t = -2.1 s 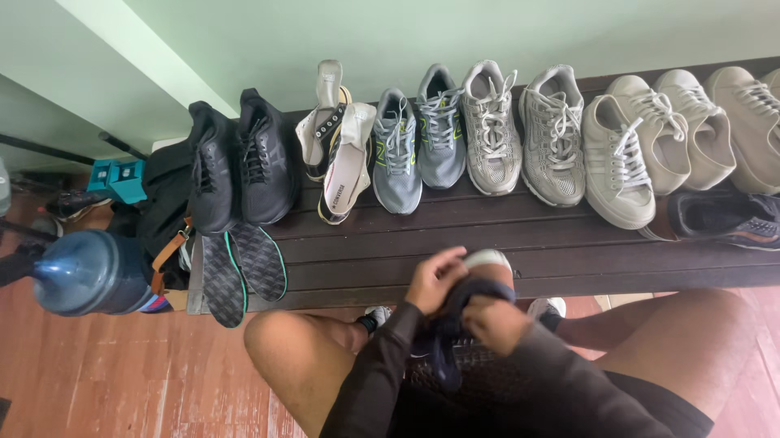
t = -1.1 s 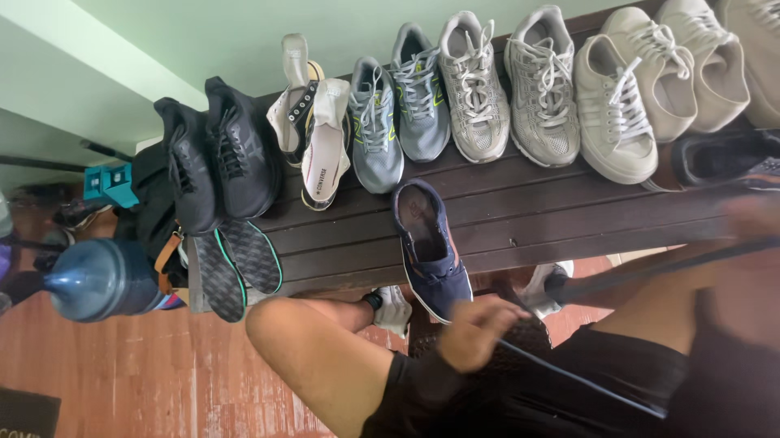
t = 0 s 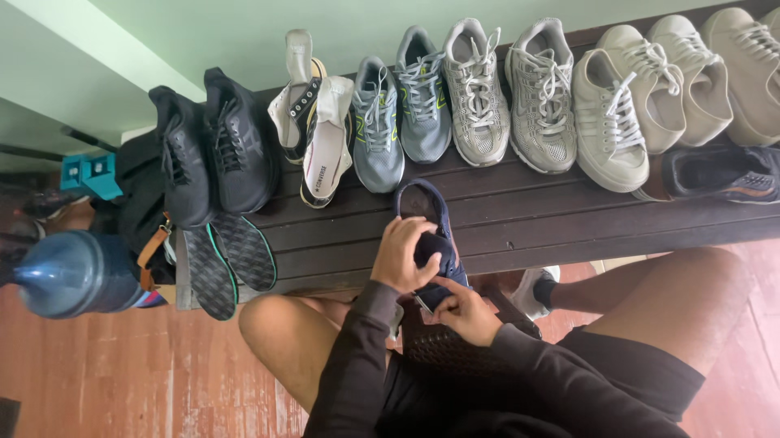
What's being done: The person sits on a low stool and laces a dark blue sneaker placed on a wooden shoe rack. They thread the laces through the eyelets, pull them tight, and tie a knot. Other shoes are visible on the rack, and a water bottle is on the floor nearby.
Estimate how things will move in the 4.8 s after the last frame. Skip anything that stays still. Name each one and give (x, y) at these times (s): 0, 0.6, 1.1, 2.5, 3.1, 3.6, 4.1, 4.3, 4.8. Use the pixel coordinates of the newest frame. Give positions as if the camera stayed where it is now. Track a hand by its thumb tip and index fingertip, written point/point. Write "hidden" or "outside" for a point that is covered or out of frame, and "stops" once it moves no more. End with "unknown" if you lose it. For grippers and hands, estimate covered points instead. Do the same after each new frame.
dark blue sneaker: (431, 247) (439, 252) (459, 255) (459, 258) (461, 248) stops
dark blue shoelace: hidden hidden hidden (413, 296) (325, 306) (329, 303) (336, 305) (335, 307) (457, 256)
left hand: (434, 256)/(433, 227) (427, 216)/(430, 215) (455, 226)/(454, 213) (162, 360)/(143, 361) (472, 266)/(471, 261) (468, 272)/(466, 265) (471, 275)/(471, 266) (471, 276)/(470, 269) (435, 247)/(435, 249)
right hand: (442, 314)/(433, 276) (452, 303)/(463, 308) (476, 328)/(493, 334) (635, 245)/(621, 232) (490, 323)/(484, 316) (483, 272)/(479, 267) (481, 282)/(477, 277) (481, 282)/(480, 275) (467, 291)/(472, 258)

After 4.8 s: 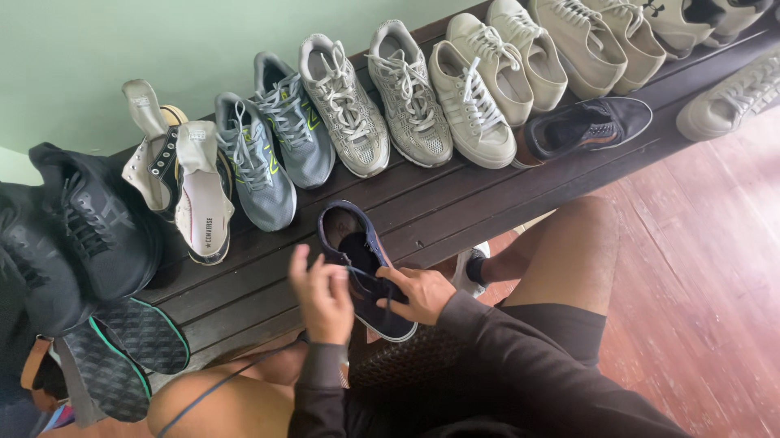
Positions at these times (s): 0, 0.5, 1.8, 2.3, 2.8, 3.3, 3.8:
dark blue shoelace: (360, 275) (253, 389) (326, 354) hidden (347, 327) (358, 301) (429, 248)
left hand: (334, 273)/(335, 275) outside (106, 305)/(183, 218) unknown

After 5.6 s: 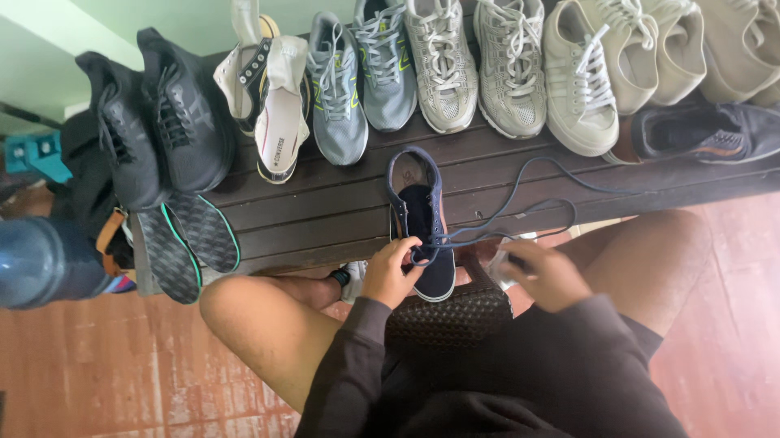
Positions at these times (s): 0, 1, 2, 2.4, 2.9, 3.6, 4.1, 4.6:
dark blue shoelace: (506, 221) (471, 234) hidden hidden hidden (419, 243) (426, 241) (425, 247)
left hand: (426, 264)/(420, 245) (399, 252)/(412, 250) unknown
right hand: (510, 263)/(510, 246) (463, 250)/(467, 217) unknown

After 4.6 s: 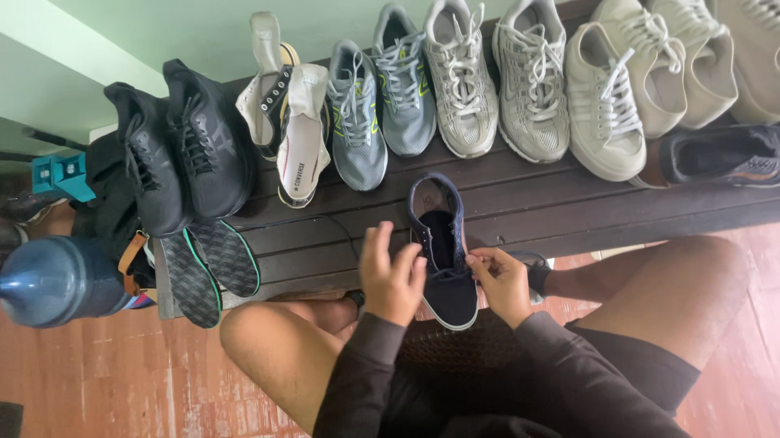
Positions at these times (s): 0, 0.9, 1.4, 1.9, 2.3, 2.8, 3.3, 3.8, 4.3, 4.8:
dark blue shoelace: (448, 273) (394, 282) (387, 281) (385, 275) (351, 277) (432, 271) (442, 272) (457, 270) (466, 273) (469, 279)
left hand: (418, 255)/(414, 245) (451, 266)/(450, 258) (455, 266)/(454, 258) (439, 256)/(437, 256) (201, 267)/(173, 268) (424, 269)/(418, 267) (428, 293)/(429, 296) (451, 279)/(441, 272) (494, 301)/(505, 287) (380, 269)/(385, 259)
right hand: (470, 259)/(471, 254) (462, 266)/(466, 257) (466, 271)/(461, 263) (454, 255)/(469, 246) (466, 254)/(473, 247) (469, 262)/(450, 241) (466, 256)/(462, 251) (647, 242)/(592, 207) (548, 240)/(539, 221) (585, 281)/(576, 298)

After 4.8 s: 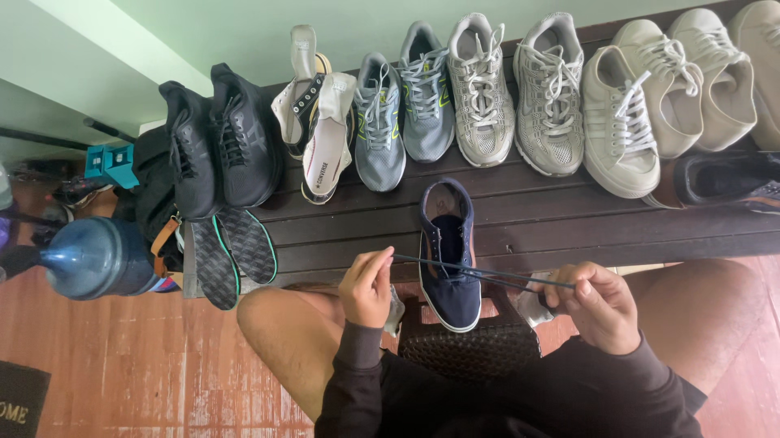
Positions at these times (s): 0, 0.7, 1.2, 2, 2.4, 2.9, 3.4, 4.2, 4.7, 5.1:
dark blue shoelace: (469, 271) (444, 278) (442, 279) (515, 266) (481, 270) (480, 267) (465, 271) (435, 262) (485, 278) (480, 266)
left hand: (387, 257)/(393, 248) (426, 271)/(428, 267) (438, 273)/(436, 266) (433, 276)/(444, 261) (439, 275)/(446, 271) (443, 286)/(448, 259) (450, 282)/(457, 260) (349, 250)/(316, 246) (466, 284)/(471, 278) (426, 271)/(431, 268)
right hand: (581, 280)/(571, 296) (460, 280)/(454, 270) (453, 272)/(444, 267) outside (487, 280)/(486, 251) (499, 262)/(502, 265) (469, 280)/(479, 259) (446, 298)/(456, 293) (630, 281)/(614, 274) (730, 324)/outside

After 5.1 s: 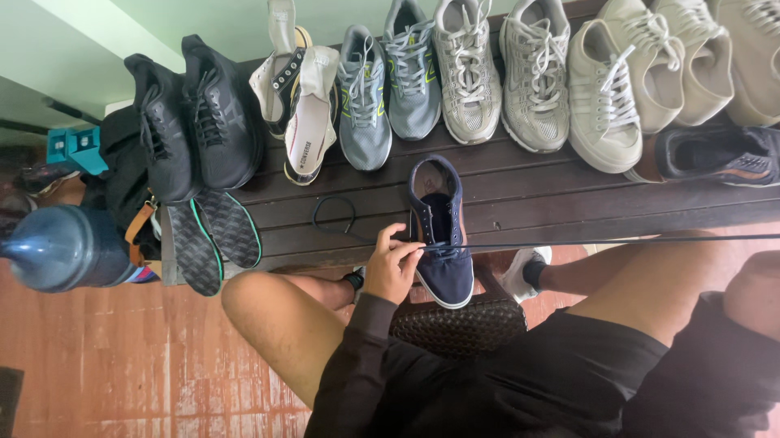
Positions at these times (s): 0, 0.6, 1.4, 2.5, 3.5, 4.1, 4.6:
dark blue shoelace: (469, 246) (449, 250) (456, 250) (416, 224) (433, 241) (456, 234) (441, 238)
left hand: (418, 250)/(422, 247) (444, 237)/(440, 256) (447, 240)/(451, 229) (386, 212)/(391, 218) (416, 237)/(414, 243) (429, 250)/(418, 249) (403, 230)/(416, 220)
right hand: (705, 295)/(758, 288) (458, 250)/(460, 245) (466, 244)/(470, 244) (452, 228)/(472, 242) (461, 241)/(448, 233) (648, 192)/(620, 182) (446, 252)/(442, 246)

